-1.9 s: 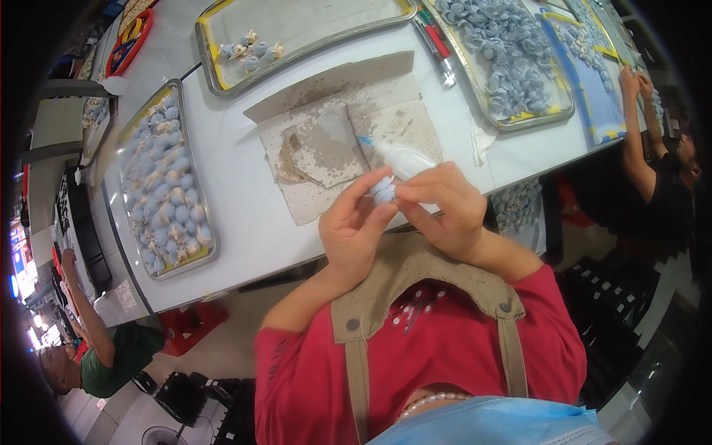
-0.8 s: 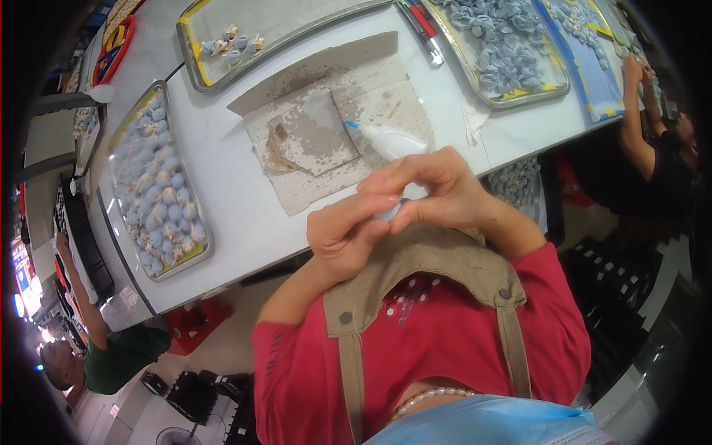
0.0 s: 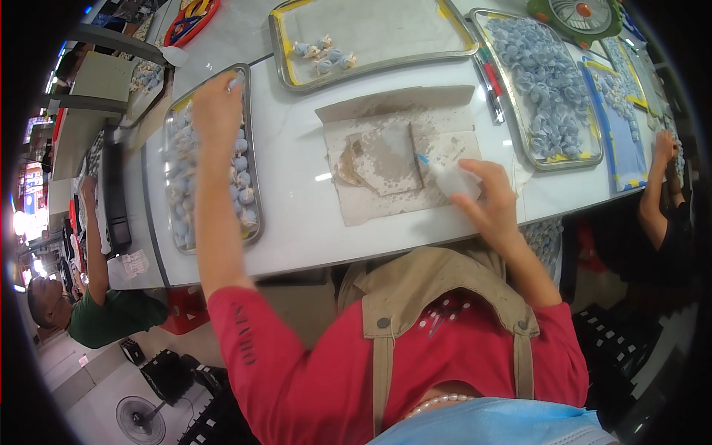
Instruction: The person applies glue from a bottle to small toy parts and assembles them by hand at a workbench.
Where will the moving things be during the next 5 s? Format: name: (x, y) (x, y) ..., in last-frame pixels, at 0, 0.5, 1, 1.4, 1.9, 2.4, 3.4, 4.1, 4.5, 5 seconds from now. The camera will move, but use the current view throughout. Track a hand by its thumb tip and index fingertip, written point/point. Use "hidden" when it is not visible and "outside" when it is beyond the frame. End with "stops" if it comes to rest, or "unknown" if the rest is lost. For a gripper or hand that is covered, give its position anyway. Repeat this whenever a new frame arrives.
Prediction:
white glue bottle with blue nozzle: (454, 180) (462, 180) (496, 196) (494, 220) (495, 222) (496, 214) (459, 150) stops
small blue and cream toy head: (305, 50) (288, 44) (419, 199) (422, 213) (422, 214) (418, 211) (428, 216) (431, 212) (434, 200) (438, 208)
small blue plastic cap piece: hidden hidden hidden hidden hidden hidden hidden (539, 111) (444, 205) (438, 213)
left hand: (241, 85)/(236, 72) (300, 47)/(298, 40) (424, 207)/(421, 184) (431, 223)/(422, 195) (430, 225)/(422, 198) (424, 221)/(418, 197) (433, 229)/(432, 201) (436, 226)/(434, 198) (442, 218)/(435, 184) (439, 223)/(437, 190)
right hand: (457, 195)/(467, 163) (458, 193)/(471, 168) (488, 201)/(501, 184) (478, 224)/(501, 207) (480, 225)/(501, 209) (483, 215)/(501, 199) (525, 87)/(515, 73) (535, 109)/(530, 101) (456, 206)/(457, 199) (451, 221)/(454, 210)

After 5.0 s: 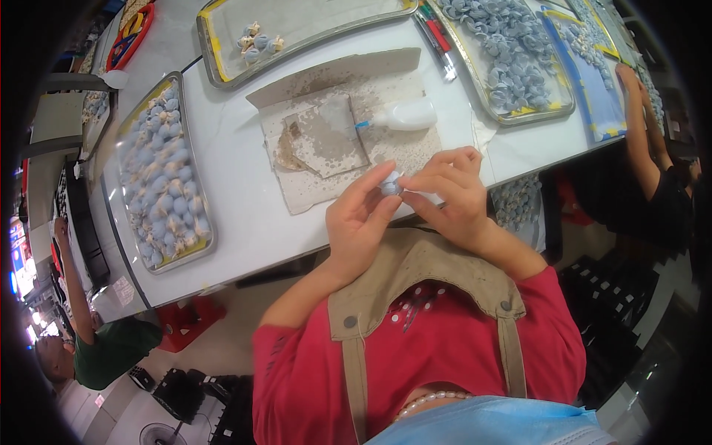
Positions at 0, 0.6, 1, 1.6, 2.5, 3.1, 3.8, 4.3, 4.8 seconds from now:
white glue bottle with blue nozzle: (406, 116) (406, 116) (406, 116) (406, 116) (406, 116) (432, 138) (437, 193) (445, 189) (446, 174)
small blue and cream toy head: (390, 184) (393, 186) (404, 203) (412, 205) hidden hidden hidden hidden hidden
small blue and cream toy head: (260, 42) (260, 42) (260, 42) (260, 42) (237, 36) (345, 166) (367, 199) (370, 195) (362, 193)
small blue plastic cap piece: (392, 188) (392, 187) (403, 205) (412, 207) hidden hidden hidden hidden hidden
left hand: (395, 199)/(387, 164) (396, 202)/(393, 173) (401, 217)/(402, 184) (405, 217)/(409, 193) (247, 37)/(236, 32) (348, 176)/(339, 149) (378, 206)/(367, 179) (377, 206)/(368, 180) (368, 201)/(360, 179)
right hand: (409, 195)/(409, 182) (414, 192)/(415, 183) (410, 216)/(389, 175) (414, 220)/(394, 190) (427, 124)/(431, 97) (431, 150)/(437, 131) (427, 200)/(446, 176) (435, 193)/(454, 174) (435, 176)/(451, 157)

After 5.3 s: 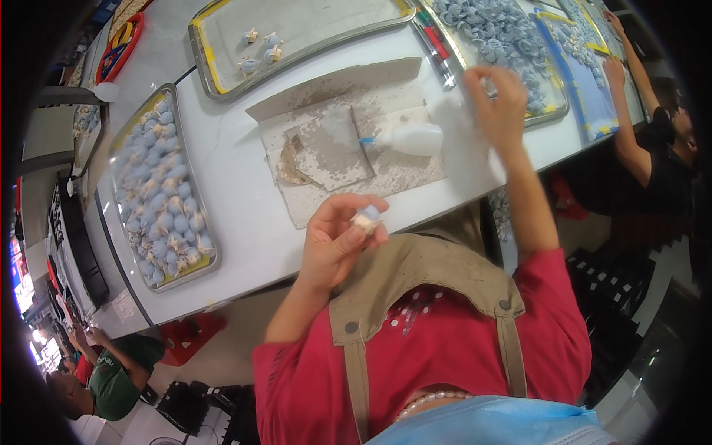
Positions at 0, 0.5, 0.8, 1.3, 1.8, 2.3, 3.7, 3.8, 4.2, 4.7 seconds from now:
small blue and cream toy head: (367, 219) (395, 197) (414, 194) (406, 194) (393, 175) (393, 190) (423, 211) (422, 212) (407, 221) (144, 171)
small blue plastic cap piece: hidden hidden hidden (470, 42) (402, 177) (391, 190) (411, 214) (411, 215) (408, 219) hidden
left hand: (358, 233)/(362, 202) (394, 206)/(391, 182) (409, 204)/(407, 179) (405, 204)/(403, 179) (392, 187)/(385, 159) (396, 200)/(386, 169) (410, 226)/(412, 199) (408, 228)/(411, 202) (402, 229)/(407, 206) (152, 163)/(143, 157)
right hand: (470, 79)/(475, 74) (488, 45)/(490, 39) (491, 46)/(488, 36) (477, 45)/(467, 31) (411, 193)/(414, 184) (411, 199)/(410, 186) (420, 219)/(405, 185) (420, 222)/(402, 188) (412, 228)/(401, 199) (431, 138)/(432, 117)

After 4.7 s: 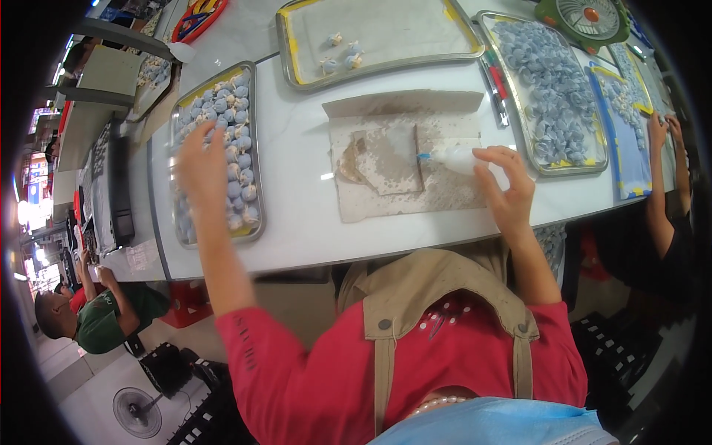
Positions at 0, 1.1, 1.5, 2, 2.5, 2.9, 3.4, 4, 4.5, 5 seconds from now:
white glue bottle with blue nozzle: (462, 159) (505, 194) (498, 228) (492, 226) (498, 222) (497, 186) (466, 157) stops
small blue and cream toy head: (328, 66) (430, 203) (421, 216) (422, 215) (424, 213) (420, 210) (430, 227) (439, 199) (437, 207) (449, 221)
small blue plastic cap piece: hidden hidden hidden hidden hidden hidden hidden (456, 197) (438, 209) (451, 223)
left hand: (220, 131)/(211, 122) (436, 212)/(438, 190) (428, 229)/(423, 200) (431, 229)/(426, 198) (428, 223)/(424, 197) (422, 221)/(421, 198) (426, 240)/(432, 211) (450, 219)/(445, 181) (440, 219)/(441, 190) (449, 233)/(455, 202)
right hand: (478, 169)/(482, 151) (504, 194)/(511, 184) (484, 233)/(507, 213) (477, 230)/(500, 212) (482, 225)/(504, 209) (488, 186)/(500, 177) (542, 115)/(534, 105) (472, 199)/(471, 187) (458, 219)/(457, 210) (463, 224)/(464, 194)

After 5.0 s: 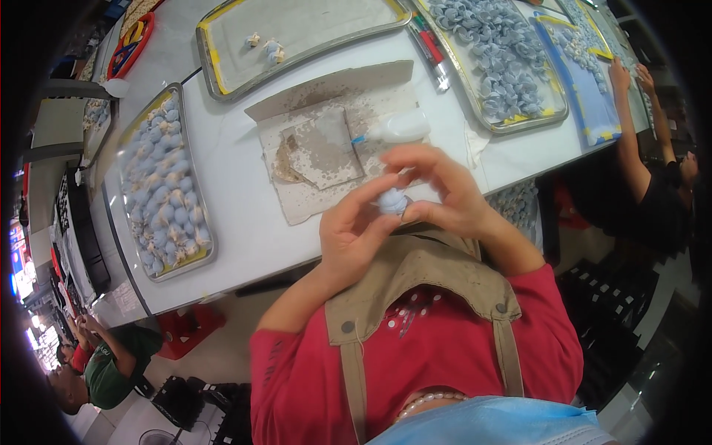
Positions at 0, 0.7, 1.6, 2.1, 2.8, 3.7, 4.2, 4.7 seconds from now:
white glue bottle with blue nozzle: (400, 129) (400, 129) (400, 129) (400, 129) (424, 147) (441, 197) stops
small blue and cream toy head: (392, 201) (398, 221) (141, 144) hidden hidden hidden hidden hidden
small blue and cream toy head: (253, 41) (253, 41) (253, 41) (248, 33) (374, 196) stops
small blue plastic cap piece: (392, 204) (397, 223) hidden hidden hidden hidden hidden hidden
left hand: (392, 214)/(392, 181) (395, 232)/(401, 210) (151, 136)/(142, 129) (251, 42)/(252, 24) (375, 201)/(373, 178) (381, 210)/(369, 185) stops
right hand: (406, 201)/(399, 170) (400, 234)/(383, 201) (434, 150)/(430, 128) (421, 136)/(420, 106) (424, 160)/(430, 142) (430, 205)/(452, 178) (428, 205)/(450, 178) (436, 198)/(453, 174)

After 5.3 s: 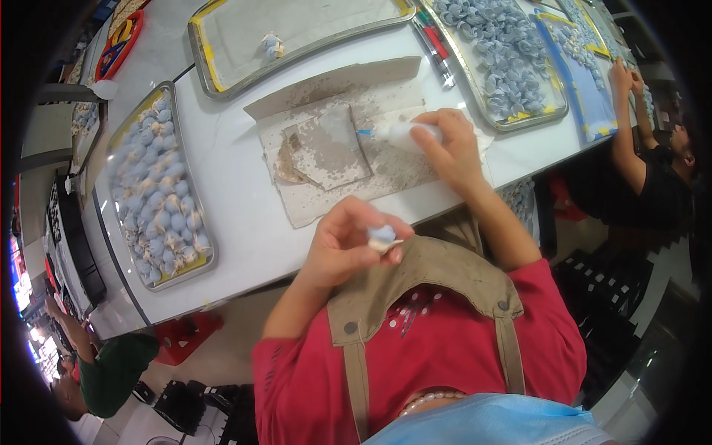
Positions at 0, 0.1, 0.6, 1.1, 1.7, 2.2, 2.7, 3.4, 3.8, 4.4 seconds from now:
small blue and cream toy head: (382, 237) (377, 231) (388, 207) (379, 190) (388, 196) (392, 199) (406, 218) (396, 218) (132, 170) hidden
small blue and cream toy head: (274, 48) (274, 48) (274, 48) (274, 48) (274, 48) (274, 48) (274, 48) (274, 48) (274, 48) (254, 34)
small blue plastic cap piece: hidden hidden hidden (435, 151) (389, 198) (393, 199) (407, 220) (396, 220) hidden hidden
left hand: (373, 246)/(374, 212) (370, 248)/(371, 214) (391, 219)/(388, 193) (386, 205)/(374, 175) (394, 210)/(385, 175) (395, 209)/(395, 180) (404, 230)/(411, 203) (389, 227)/(392, 204) (142, 153)/(135, 148) (253, 43)/(258, 31)
right hand: (422, 129)/(427, 122) (448, 114)/(452, 109) (484, 55)/(487, 52) (438, 161)/(430, 139) (408, 207)/(407, 194) (413, 207)/(412, 194) (414, 228)/(396, 193) (405, 230)/(387, 198) (436, 166)/(423, 150) (430, 131)/(430, 111)

